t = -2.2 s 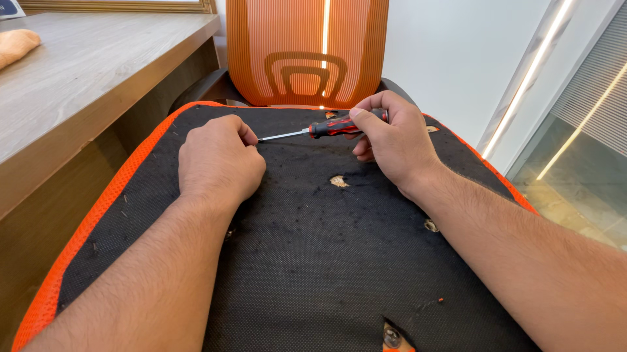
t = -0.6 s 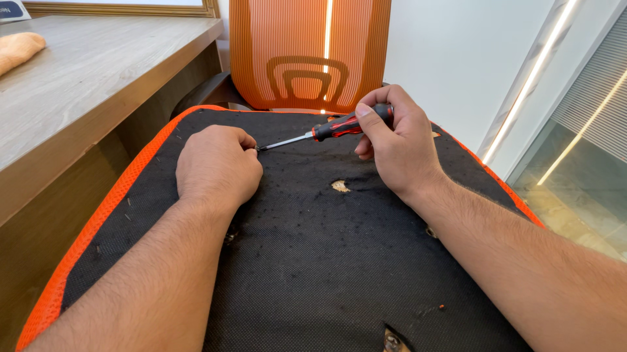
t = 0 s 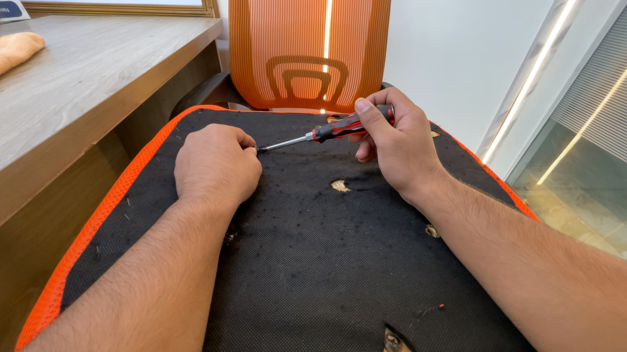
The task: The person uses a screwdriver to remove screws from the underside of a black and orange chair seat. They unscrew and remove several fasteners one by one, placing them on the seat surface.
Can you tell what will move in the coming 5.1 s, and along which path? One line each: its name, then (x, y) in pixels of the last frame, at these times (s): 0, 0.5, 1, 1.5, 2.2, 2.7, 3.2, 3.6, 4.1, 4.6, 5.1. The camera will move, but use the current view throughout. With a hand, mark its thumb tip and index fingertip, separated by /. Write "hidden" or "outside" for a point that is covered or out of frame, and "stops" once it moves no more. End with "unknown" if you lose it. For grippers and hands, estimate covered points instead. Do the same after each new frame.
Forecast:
red and black screwdriver: (327, 131) (329, 133) (316, 139) (331, 137) (315, 134) (326, 131) (323, 127) (320, 128) (320, 129) (321, 132) (316, 133)
right hand: (362, 100)/(359, 113) (351, 111)/(358, 116) (343, 128)/(344, 126) (370, 112)/(363, 116) (344, 116)/(343, 118) (362, 105)/(359, 112) (346, 106)/(354, 105) (345, 106)/(353, 103) (346, 110)/(356, 101) (344, 109)/(353, 109) (340, 122)/(346, 105)

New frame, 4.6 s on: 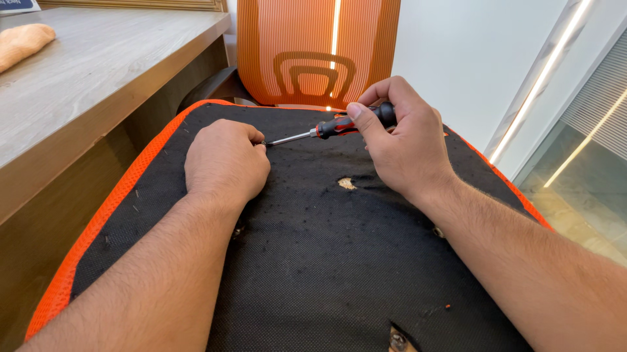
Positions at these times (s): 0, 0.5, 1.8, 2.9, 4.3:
right hand: (355, 105)/(364, 106) (351, 118)/(357, 101) (374, 102)/(368, 105) (358, 107)/(361, 95) (359, 112)/(367, 103)

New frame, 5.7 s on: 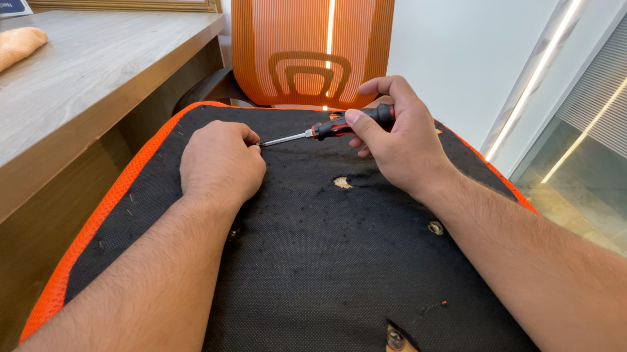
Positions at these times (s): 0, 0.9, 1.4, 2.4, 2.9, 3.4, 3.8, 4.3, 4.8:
right hand: (351, 111)/(360, 92) (352, 115)/(360, 99) (351, 112)/(362, 92) (355, 103)/(358, 112) (369, 106)/(370, 111) (366, 102)/(368, 113) (361, 110)/(367, 115) (360, 110)/(369, 129) (359, 111)/(364, 123)

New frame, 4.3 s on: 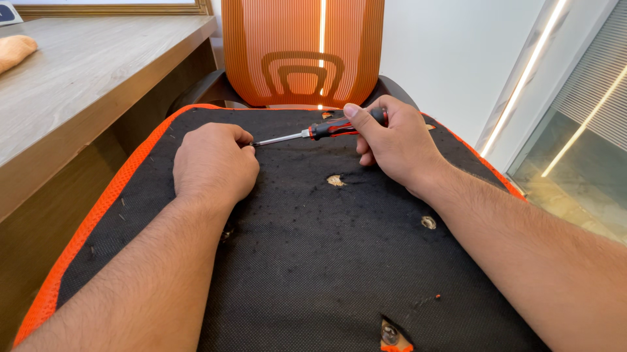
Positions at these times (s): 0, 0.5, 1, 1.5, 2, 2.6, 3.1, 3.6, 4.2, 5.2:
red and black screwdriver: (324, 130) (323, 131) (324, 132) (321, 131) (322, 131) (321, 125) (321, 128) (325, 120) (371, 109) (402, 103)
small black screw: (254, 144) (254, 145) (255, 146) (255, 145) (252, 144) (253, 146) (254, 144) (260, 150) (287, 138) (339, 162)
left hand: (251, 152)/(249, 144) (250, 151)/(249, 144) (251, 151)/(251, 144) (251, 151)/(249, 145) (255, 153)/(248, 145) (264, 152)/(250, 144) (266, 157)/(250, 143) (251, 152)/(251, 142) (289, 142)/(291, 134) (337, 170)/(333, 169)
right hand: (350, 109)/(359, 127) (348, 110)/(354, 122) (348, 108)/(354, 126) (346, 114)/(352, 119) (346, 112)/(354, 124) (347, 114)/(358, 96) (343, 107)/(352, 108) (355, 98)/(360, 87) (408, 91)/(406, 104) (455, 55)/(439, 59)

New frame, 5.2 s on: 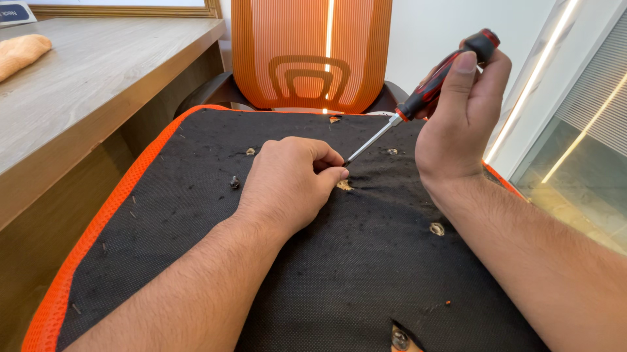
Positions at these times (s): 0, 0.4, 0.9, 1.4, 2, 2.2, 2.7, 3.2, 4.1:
red and black screwdriver: (411, 106) (404, 102) (382, 83) (366, 82) (355, 82) (353, 81) (357, 81) stops
left hand: (344, 172)/(340, 170) (344, 169)/(338, 167) (344, 169)/(336, 162) stops
right hand: (467, 59)/(450, 62) (441, 64)/(440, 54) (363, 93)/(354, 96) (347, 104)/(344, 96) (330, 121)/(338, 134) (333, 118)/(330, 140) (334, 119)/(336, 134) (333, 124)/(340, 134) (334, 124)/(334, 133)

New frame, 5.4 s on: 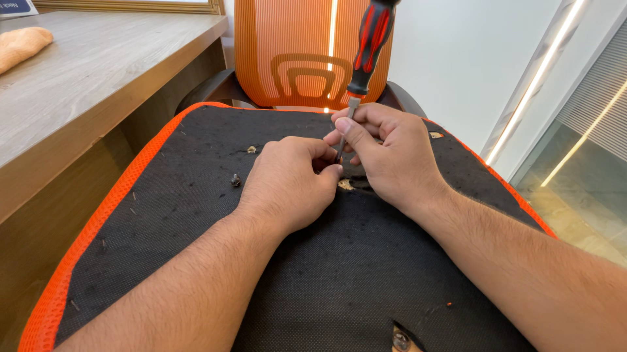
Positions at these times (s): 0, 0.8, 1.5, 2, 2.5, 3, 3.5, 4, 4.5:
right hand: (341, 121)/(333, 125) (341, 121)/(332, 132) (337, 121)/(342, 139) (344, 118)/(336, 129) (339, 121)/(337, 135) (339, 121)/(345, 138) (339, 124)/(344, 132) stops

